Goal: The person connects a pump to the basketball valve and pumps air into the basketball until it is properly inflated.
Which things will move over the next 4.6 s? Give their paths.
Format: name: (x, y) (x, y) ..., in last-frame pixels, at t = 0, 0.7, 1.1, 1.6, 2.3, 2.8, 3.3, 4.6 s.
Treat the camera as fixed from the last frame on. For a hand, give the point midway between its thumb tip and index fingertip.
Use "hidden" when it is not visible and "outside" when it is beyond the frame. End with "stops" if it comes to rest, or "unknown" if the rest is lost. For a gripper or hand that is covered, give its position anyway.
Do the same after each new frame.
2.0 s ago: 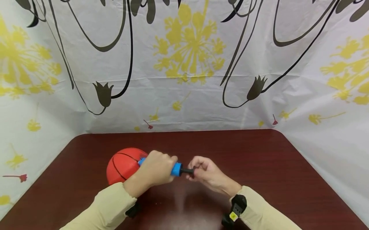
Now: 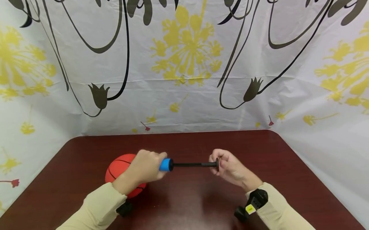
small red basketball: (126, 176) (120, 177) (123, 170) (120, 177) (122, 178) (128, 177) (114, 175) (127, 178)
blue hand pump: (155, 164) (154, 167) (156, 166) (153, 166) (157, 168) (160, 168) (149, 167) (161, 175)
left hand: (170, 167) (167, 169) (170, 170) (167, 169) (170, 170) (172, 173) (163, 169) (173, 176)
right hand: (218, 165) (203, 169) (202, 173) (214, 167) (210, 169) (190, 172) (216, 168) (195, 178)

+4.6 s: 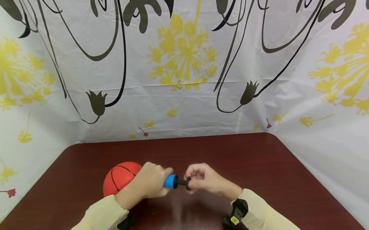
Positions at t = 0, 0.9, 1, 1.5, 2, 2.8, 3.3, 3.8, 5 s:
small red basketball: (125, 183) (120, 183) (111, 187) (123, 181) (109, 184) (112, 186) (125, 179) (124, 179) (119, 188)
blue hand pump: (159, 180) (152, 174) (144, 175) (157, 174) (147, 175) (148, 176) (160, 175) (161, 173) (151, 176)
left hand: (171, 181) (165, 176) (161, 176) (172, 177) (164, 176) (164, 177) (173, 177) (174, 177) (166, 178)
right hand: (192, 182) (200, 179) (209, 176) (190, 178) (215, 173) (212, 174) (196, 178) (200, 177) (208, 177)

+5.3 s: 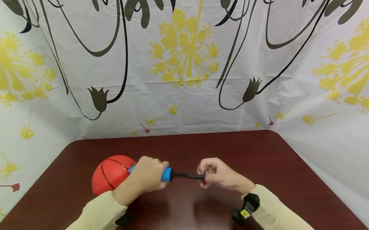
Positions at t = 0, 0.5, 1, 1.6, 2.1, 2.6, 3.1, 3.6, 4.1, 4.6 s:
small red basketball: (115, 178) (115, 188) (126, 177) (117, 175) (121, 182) (131, 175) (115, 176) (126, 173) (123, 170) (122, 173)
blue hand pump: (152, 172) (154, 177) (164, 173) (155, 172) (154, 172) (161, 174) (150, 171) (160, 173) (157, 169) (151, 167)
left hand: (168, 175) (169, 179) (177, 178) (169, 175) (167, 174) (174, 178) (165, 173) (173, 175) (171, 172) (167, 169)
right hand: (207, 176) (209, 178) (199, 180) (210, 178) (210, 174) unknown

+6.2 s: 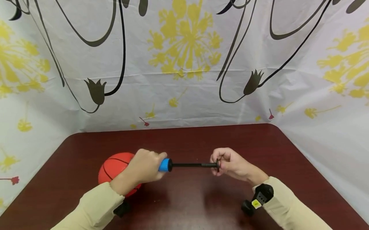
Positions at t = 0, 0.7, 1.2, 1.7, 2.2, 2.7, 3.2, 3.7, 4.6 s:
small red basketball: (120, 174) (123, 172) (124, 167) (109, 172) (120, 173) (118, 171) (124, 172) (128, 170) (145, 160)
blue hand pump: (153, 164) (154, 163) (159, 162) (149, 165) (156, 166) (156, 167) (159, 169) (165, 172) (179, 165)
left hand: (168, 167) (169, 166) (174, 167) (165, 168) (170, 169) (170, 171) (173, 172) (178, 178) (151, 154)

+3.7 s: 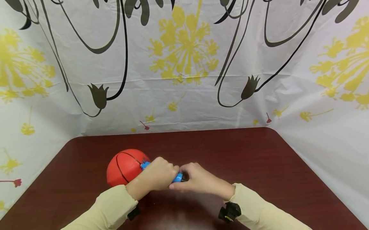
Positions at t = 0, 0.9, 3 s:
small red basketball: (129, 171) (145, 161) hidden
blue hand pump: (164, 172) (178, 165) hidden
left hand: (177, 179) (151, 155) unknown
right hand: (178, 186) (187, 174) unknown

